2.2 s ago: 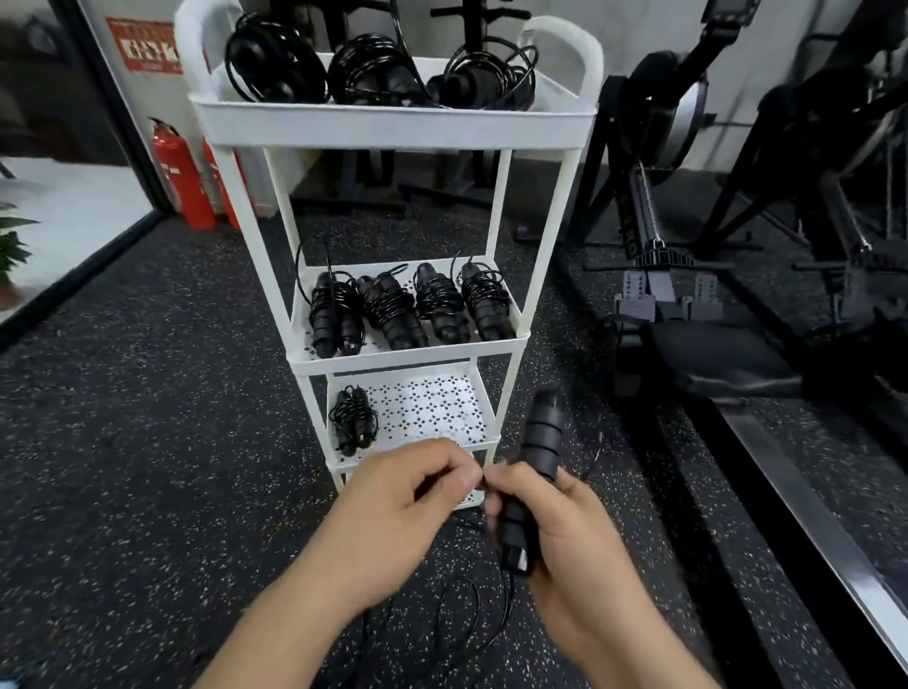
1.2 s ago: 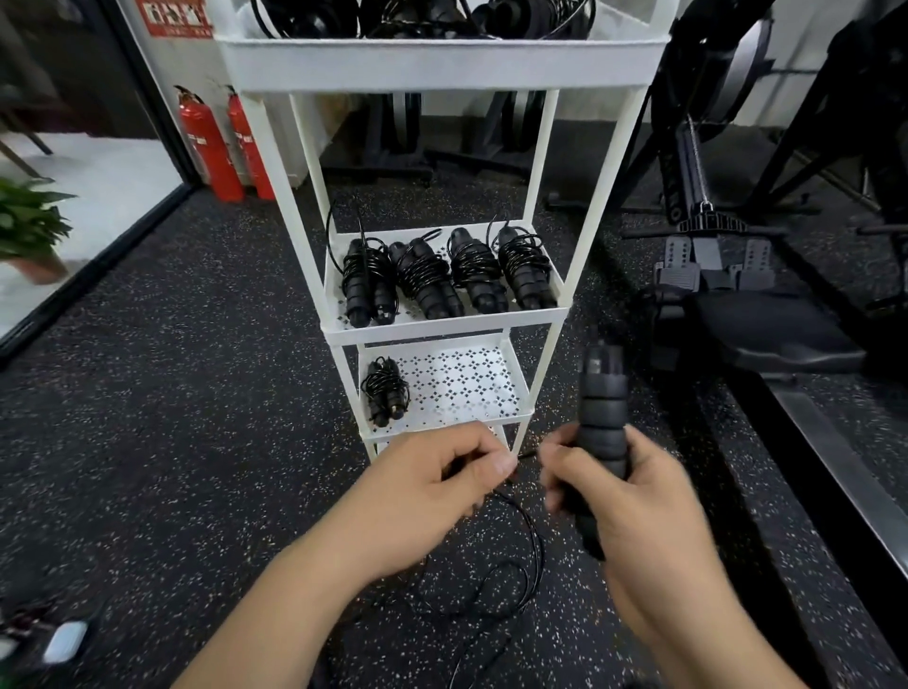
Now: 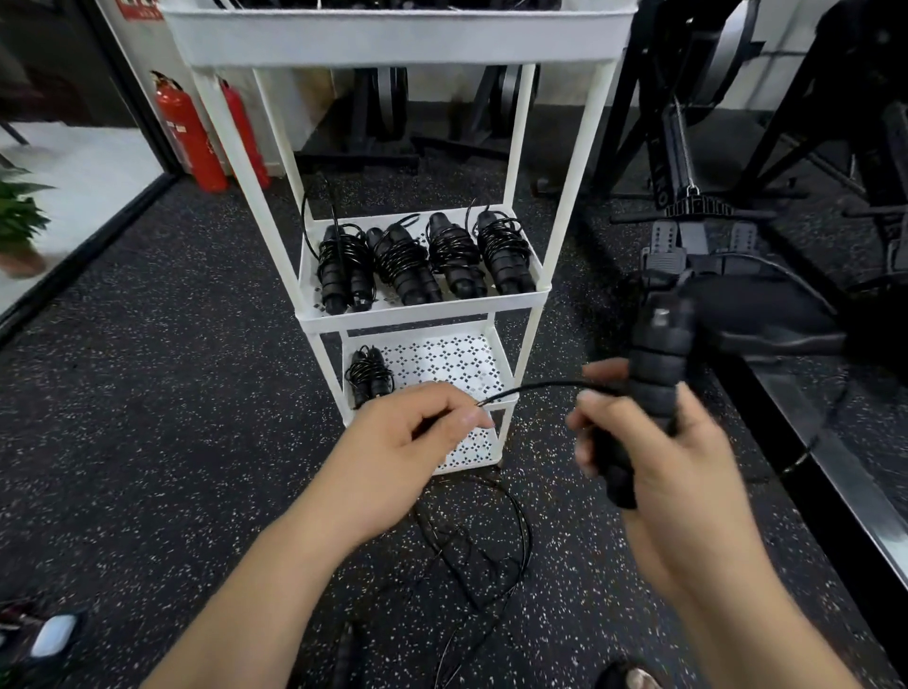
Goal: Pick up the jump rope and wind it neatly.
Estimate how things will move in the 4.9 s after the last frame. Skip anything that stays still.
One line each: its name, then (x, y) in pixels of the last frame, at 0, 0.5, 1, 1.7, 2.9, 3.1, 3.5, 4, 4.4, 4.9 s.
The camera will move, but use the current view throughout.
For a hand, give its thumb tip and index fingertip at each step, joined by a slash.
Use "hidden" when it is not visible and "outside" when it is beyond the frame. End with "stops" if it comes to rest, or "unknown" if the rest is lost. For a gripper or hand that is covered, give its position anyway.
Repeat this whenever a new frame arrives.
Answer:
black jump rope with foam handles: (650, 391) (631, 394) (554, 418) (579, 412) (568, 417) (596, 405) (652, 394) (597, 408) (653, 397) (582, 417)
left hand: (473, 412)/(490, 424) (492, 466)/(489, 487) (489, 450)/(512, 449) (496, 431)/(511, 448) (493, 448)/(510, 452) (477, 427)/(494, 417) (452, 407)/(466, 423) (469, 414)/(492, 392) (359, 383)/(377, 377) (483, 402)/(506, 385)
right hand: (584, 404)/(591, 381) (567, 413)/(579, 402) (505, 443)/(513, 430) (521, 429)/(531, 409) (519, 426)/(528, 425) (543, 413)/(552, 415) (588, 388)/(601, 391) (537, 416)/(544, 421) (585, 394)/(595, 397) (531, 417)/(543, 425)

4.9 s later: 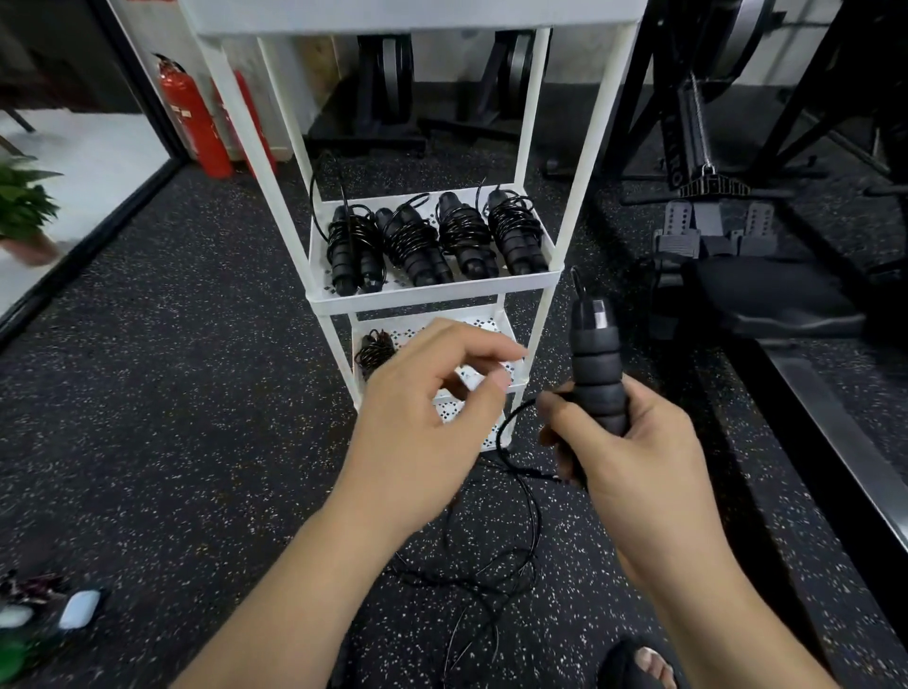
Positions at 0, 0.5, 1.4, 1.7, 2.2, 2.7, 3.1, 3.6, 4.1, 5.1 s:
black jump rope with foam handles: (599, 393) (655, 373) (615, 384) (679, 365) (572, 398) (639, 377) (590, 395) (679, 373) (624, 383) (590, 415)
left hand: (498, 379)/(522, 361) (515, 407)/(524, 404) (510, 426)/(516, 424) (481, 402)/(488, 413) (507, 434)/(531, 433) (459, 396)/(495, 396) (523, 449)/(554, 404) (495, 404)/(512, 392) (479, 366)/(506, 385) (510, 430)/(531, 437)
right hand: (547, 394)/(559, 402) (589, 375)/(604, 379) (558, 389)/(568, 395) (615, 360)/(624, 360) (524, 408)/(536, 414) (574, 378)/(590, 386) (531, 399)/(542, 401) (614, 361)/(631, 365) (570, 372)/(575, 351) (529, 409)/(547, 418)

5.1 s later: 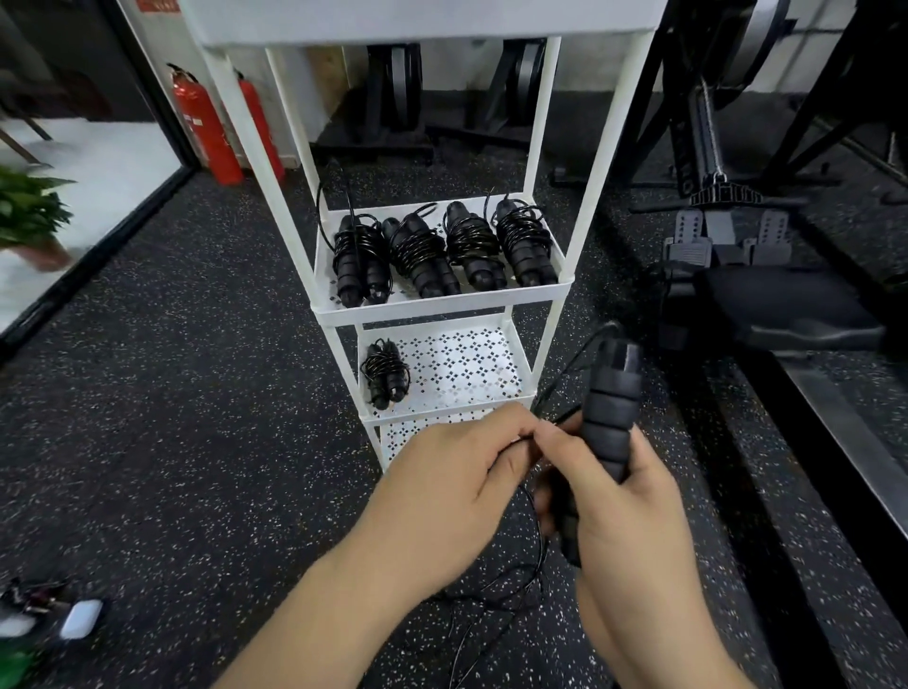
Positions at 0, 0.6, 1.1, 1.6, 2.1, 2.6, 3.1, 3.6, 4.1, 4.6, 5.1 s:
black jump rope with foam handles: (603, 438) (696, 410) (634, 439) (695, 403) (622, 427) (671, 411) (717, 404) (614, 428) (699, 405) (701, 406) (625, 427)
left hand: (519, 452)/(541, 459) (551, 466)/(546, 485) (534, 447)/(534, 454) (523, 449)/(528, 463) (534, 453)/(541, 452) (528, 439)/(543, 454) (537, 452)/(548, 470) (535, 453)/(540, 482) (523, 433)/(542, 446) (532, 443)/(543, 457) (529, 438)/(537, 462)
right hand: (539, 431)/(558, 441) (623, 393)/(655, 388) (559, 424)/(582, 416) (607, 393)/(653, 398) (549, 429)/(577, 432) (590, 401)/(629, 405) (634, 382)/(674, 392) (538, 429)/(567, 430) (620, 384)/(654, 386) (616, 389)/(661, 388) (553, 429)/(581, 415)

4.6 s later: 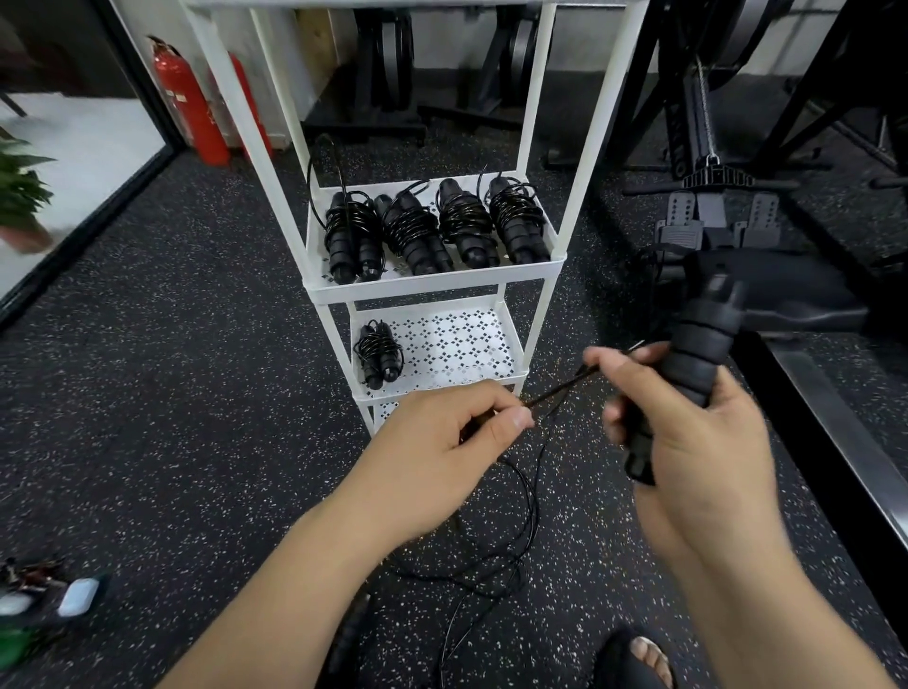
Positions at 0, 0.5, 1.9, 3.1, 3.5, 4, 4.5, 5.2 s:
black jump rope with foam handles: (687, 374) (614, 395) (731, 365) (717, 377) (611, 402) (747, 370) (628, 399) (733, 374)
left hand: (523, 412)/(534, 427) (520, 408)/(528, 431) (519, 414)/(531, 425) (514, 414)/(531, 420) (518, 420)/(530, 434) (534, 456)/(514, 472) (527, 423)/(549, 422) (545, 458)/(535, 479)
right hand: (605, 358)/(649, 357) (544, 397)/(571, 385) (644, 349)/(692, 345) (640, 356)/(679, 351) (531, 406)/(560, 399) (657, 352)/(709, 352) (550, 396)/(580, 396) (646, 352)/(691, 355)

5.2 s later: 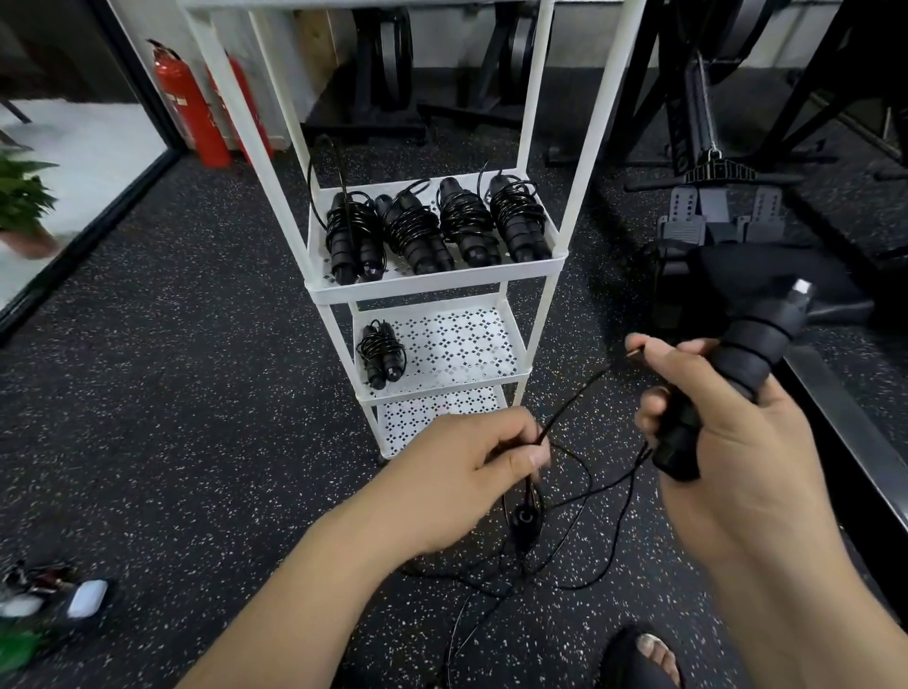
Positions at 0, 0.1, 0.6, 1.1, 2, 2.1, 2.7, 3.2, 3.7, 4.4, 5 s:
black jump rope with foam handles: (736, 369) (696, 375) (656, 383) (624, 394) (444, 468) (443, 469) (452, 475) (453, 471) (498, 462) (531, 419) (558, 390)
left hand: (549, 455)/(539, 477) (547, 447)/(543, 464) (556, 467)/(532, 470) (522, 389)/(539, 400) (415, 342)/(428, 351) (414, 341)/(426, 348) (426, 353)/(436, 363) (419, 339)/(433, 356) (468, 332)/(450, 399) (413, 317)/(461, 369) (504, 486)/(519, 499)
right hand: (648, 348)/(694, 351) (609, 360)/(647, 355) (572, 374)/(611, 370) (556, 383)/(574, 385) (448, 446)/(443, 449) (449, 447)/(442, 445) (466, 437)/(449, 449) (405, 522)/(426, 463) (482, 525)/(470, 458) (523, 527)/(511, 465) (535, 461)/(543, 403)

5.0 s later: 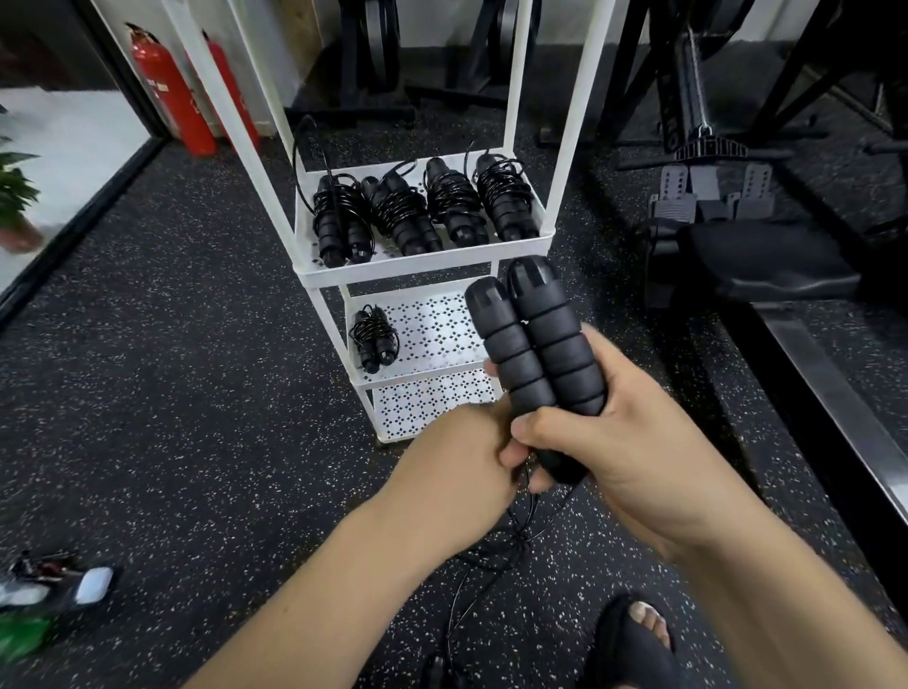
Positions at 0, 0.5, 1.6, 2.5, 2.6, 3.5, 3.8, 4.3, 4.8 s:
black jump rope with foam handles: (542, 362) (564, 360) (524, 408) (525, 436) (522, 461) (566, 323) (550, 383) (498, 476) (550, 329)
left hand: (492, 458)/(507, 469) (543, 456)/(516, 481) (471, 410)/(461, 429) (511, 413)/(481, 431) (510, 426)/(476, 431) (511, 379)/(518, 416) (517, 402)/(502, 429) (484, 397)/(466, 397) (517, 407)/(513, 442)
right hand: (520, 431)/(527, 375) (568, 420)/(569, 306) (539, 510)/(524, 432) (560, 501)/(559, 453) (563, 528)/(548, 480) (535, 392)/(562, 359) (557, 445)/(572, 395) (543, 561)/(521, 493) (537, 405)/(556, 349)

